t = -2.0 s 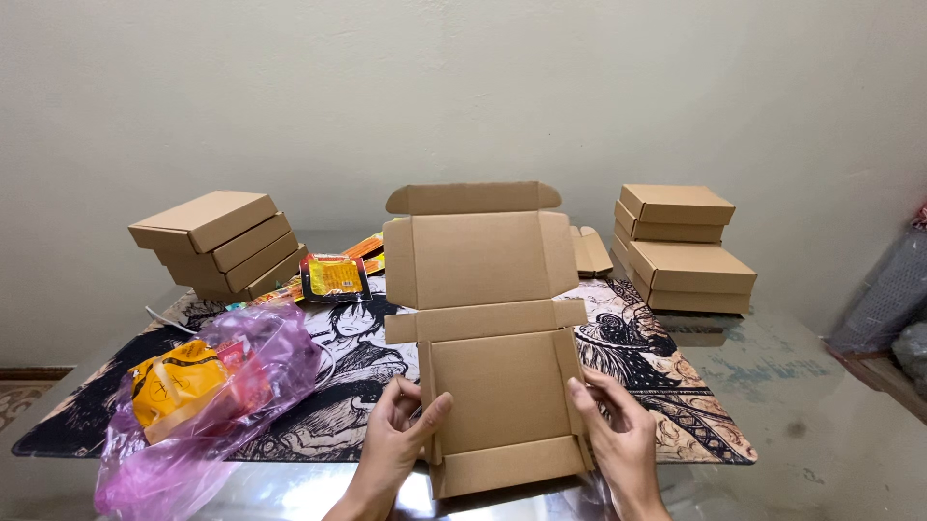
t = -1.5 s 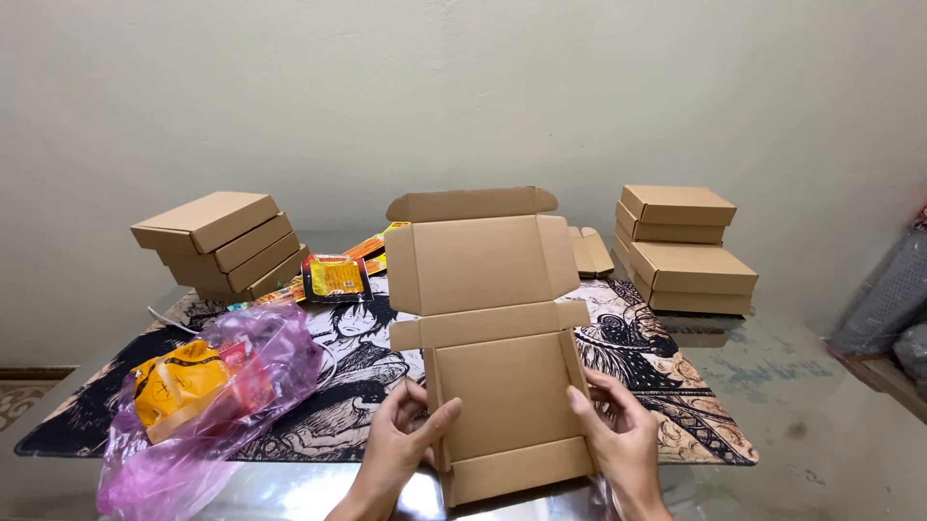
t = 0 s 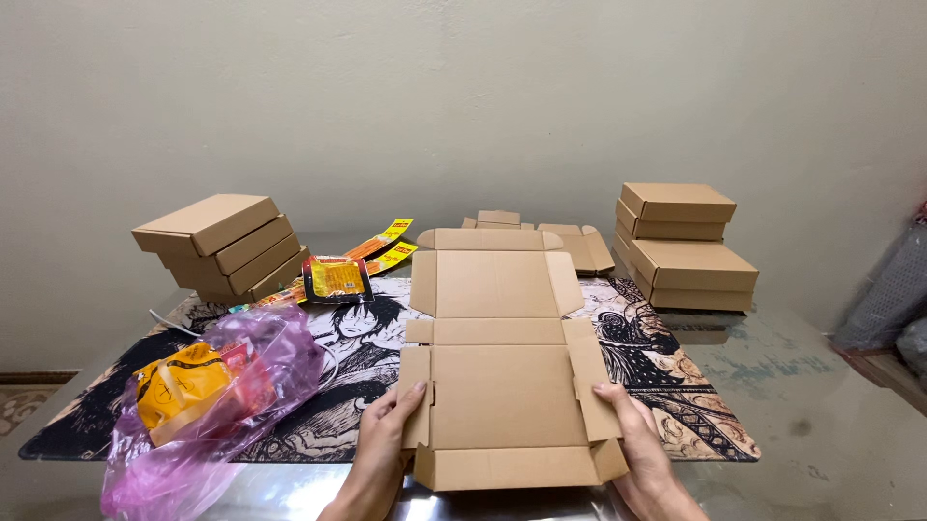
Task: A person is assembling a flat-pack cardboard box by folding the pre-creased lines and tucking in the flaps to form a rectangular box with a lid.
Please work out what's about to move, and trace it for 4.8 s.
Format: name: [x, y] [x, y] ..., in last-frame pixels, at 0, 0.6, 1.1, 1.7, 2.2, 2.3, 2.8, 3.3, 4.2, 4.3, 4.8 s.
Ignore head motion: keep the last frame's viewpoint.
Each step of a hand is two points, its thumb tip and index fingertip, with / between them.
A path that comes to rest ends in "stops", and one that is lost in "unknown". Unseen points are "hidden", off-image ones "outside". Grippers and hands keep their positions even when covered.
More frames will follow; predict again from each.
brown cardboard box being folded: [501, 355] [508, 365] [509, 368] [516, 374] [515, 382] [517, 388] [517, 388] [513, 405] [511, 414] [511, 414] [522, 429]
left hand: [423, 383]/[431, 380] [443, 404]/[435, 376] [447, 413]/[424, 361] [450, 415]/[438, 367] [448, 428]/[449, 367] [451, 432]/[454, 366] [456, 403]/[444, 365] [430, 382]/[433, 377] [422, 384]/[440, 379] [423, 385]/[442, 381] [436, 391]/[457, 385]
right hand: [600, 384]/[588, 391] [591, 385]/[580, 376] [592, 391]/[601, 344] [599, 387]/[600, 353] [592, 394]/[586, 357] [588, 389]/[584, 364] [604, 375]/[593, 374] [599, 380]/[581, 382] [603, 374]/[603, 356] [602, 374]/[599, 358] [606, 373]/[603, 370]

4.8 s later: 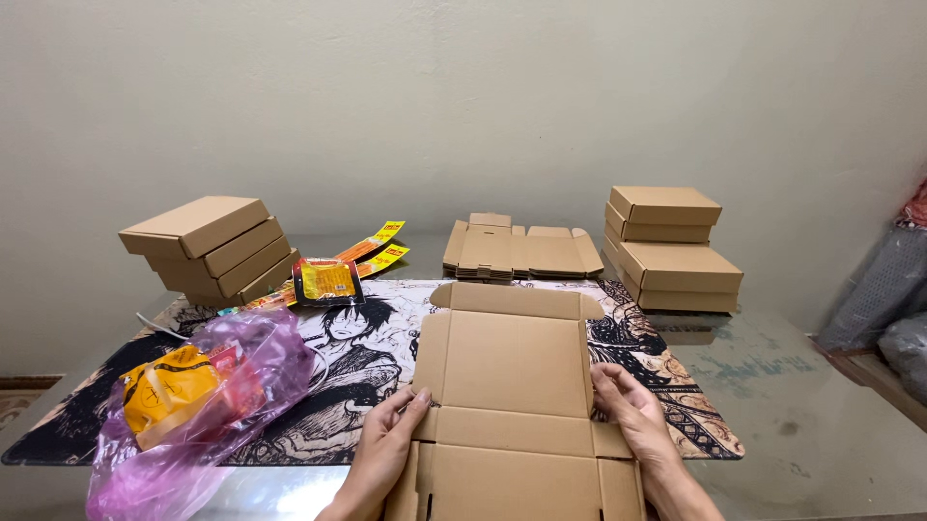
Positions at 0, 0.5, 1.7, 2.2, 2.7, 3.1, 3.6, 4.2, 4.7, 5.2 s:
brown cardboard box being folded: [513, 430] [508, 434] [511, 450] [505, 460] [507, 468] [510, 475] stops
left hand: [427, 393]/[449, 387] [406, 376]/[434, 376] [446, 407]/[442, 391] [424, 390]/[440, 387] [424, 390]/[436, 382] [426, 392]/[439, 385] [430, 396]/[442, 385] [427, 396]/[435, 383] [427, 398]/[415, 370] [427, 400]/[435, 364]
right hand: [595, 375]/[592, 371] [584, 379]/[585, 371] [580, 387]/[569, 380] [575, 387]/[565, 383] [578, 391]/[570, 378] [576, 391]/[568, 378] [574, 395]/[568, 353] [574, 400]/[561, 357] [571, 397]/[577, 350] [569, 399]/[573, 353]

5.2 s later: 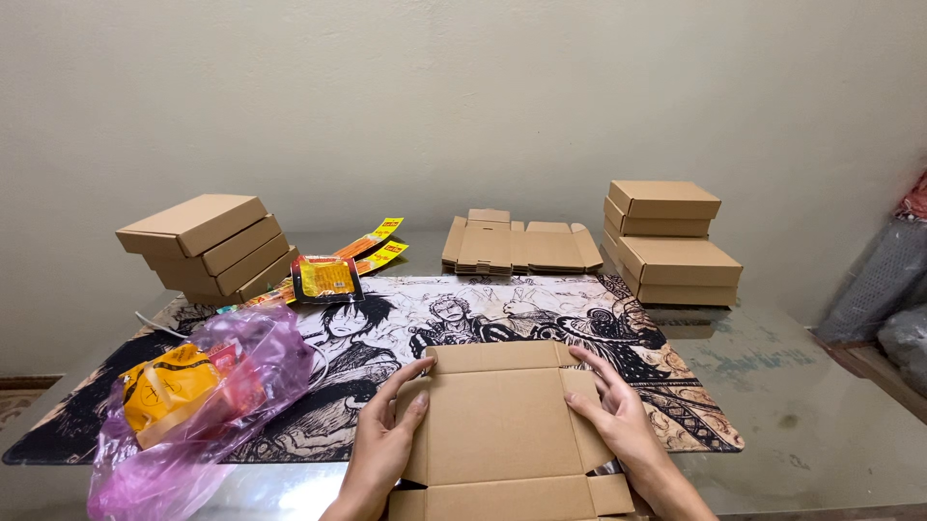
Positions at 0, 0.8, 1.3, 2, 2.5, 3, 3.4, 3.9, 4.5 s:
brown cardboard box being folded: [507, 476] [514, 476] [518, 479] [493, 402] [501, 405] [510, 405] [500, 402] [506, 408] [503, 393]
left hand: [427, 396]/[434, 360] [434, 397]/[425, 371] [447, 412]/[452, 396] [380, 388]/[363, 366] [395, 402]/[395, 359] [435, 410]/[438, 362] [427, 424]/[417, 361] [434, 431]/[450, 377] [453, 423]/[462, 395]
right hand: [569, 394]/[572, 348] [570, 392]/[568, 359] [576, 390]/[573, 389] [568, 390]/[550, 369] [525, 444]/[497, 413] [497, 437]/[472, 410] [480, 432]/[459, 407] [483, 430]/[474, 417] [488, 422]/[476, 405]

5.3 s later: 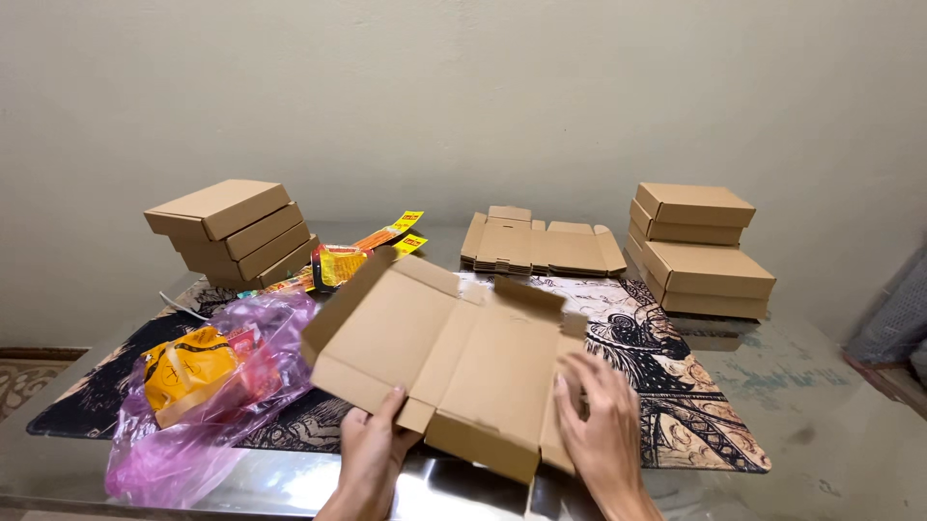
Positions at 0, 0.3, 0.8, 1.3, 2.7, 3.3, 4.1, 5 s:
brown cardboard box being folded: [456, 365] [442, 350] [478, 356] [508, 377] [520, 368] [511, 362] [512, 368] [482, 345]
left hand: [401, 384]/[395, 399] [395, 382]/[404, 379] [446, 413]/[443, 413] [451, 442]/[474, 384] [490, 448]/[469, 365] [483, 442]/[461, 362] [482, 431]/[458, 370] [434, 395]/[454, 396]
right hand: [557, 384]/[562, 358] [566, 378]/[562, 354] [548, 382]/[549, 344] [581, 362]/[531, 379] [568, 379]/[565, 359] [556, 381]/[562, 344] [560, 390]/[576, 332] [545, 397]/[546, 356]

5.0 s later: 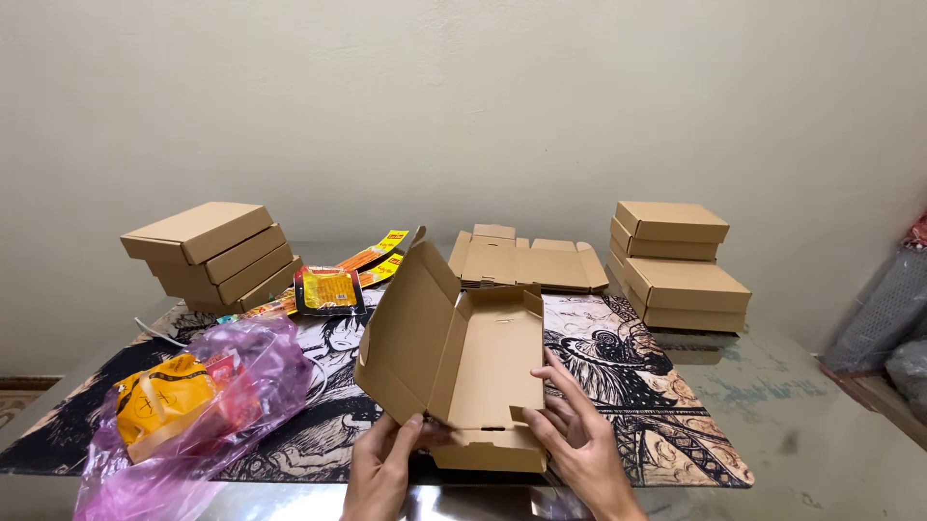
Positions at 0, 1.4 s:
brown cardboard box being folded: [466, 365] [487, 346]
left hand: [419, 417]/[439, 417] [447, 434]/[432, 384]
right hand: [530, 416]/[530, 375] [533, 409]/[565, 357]

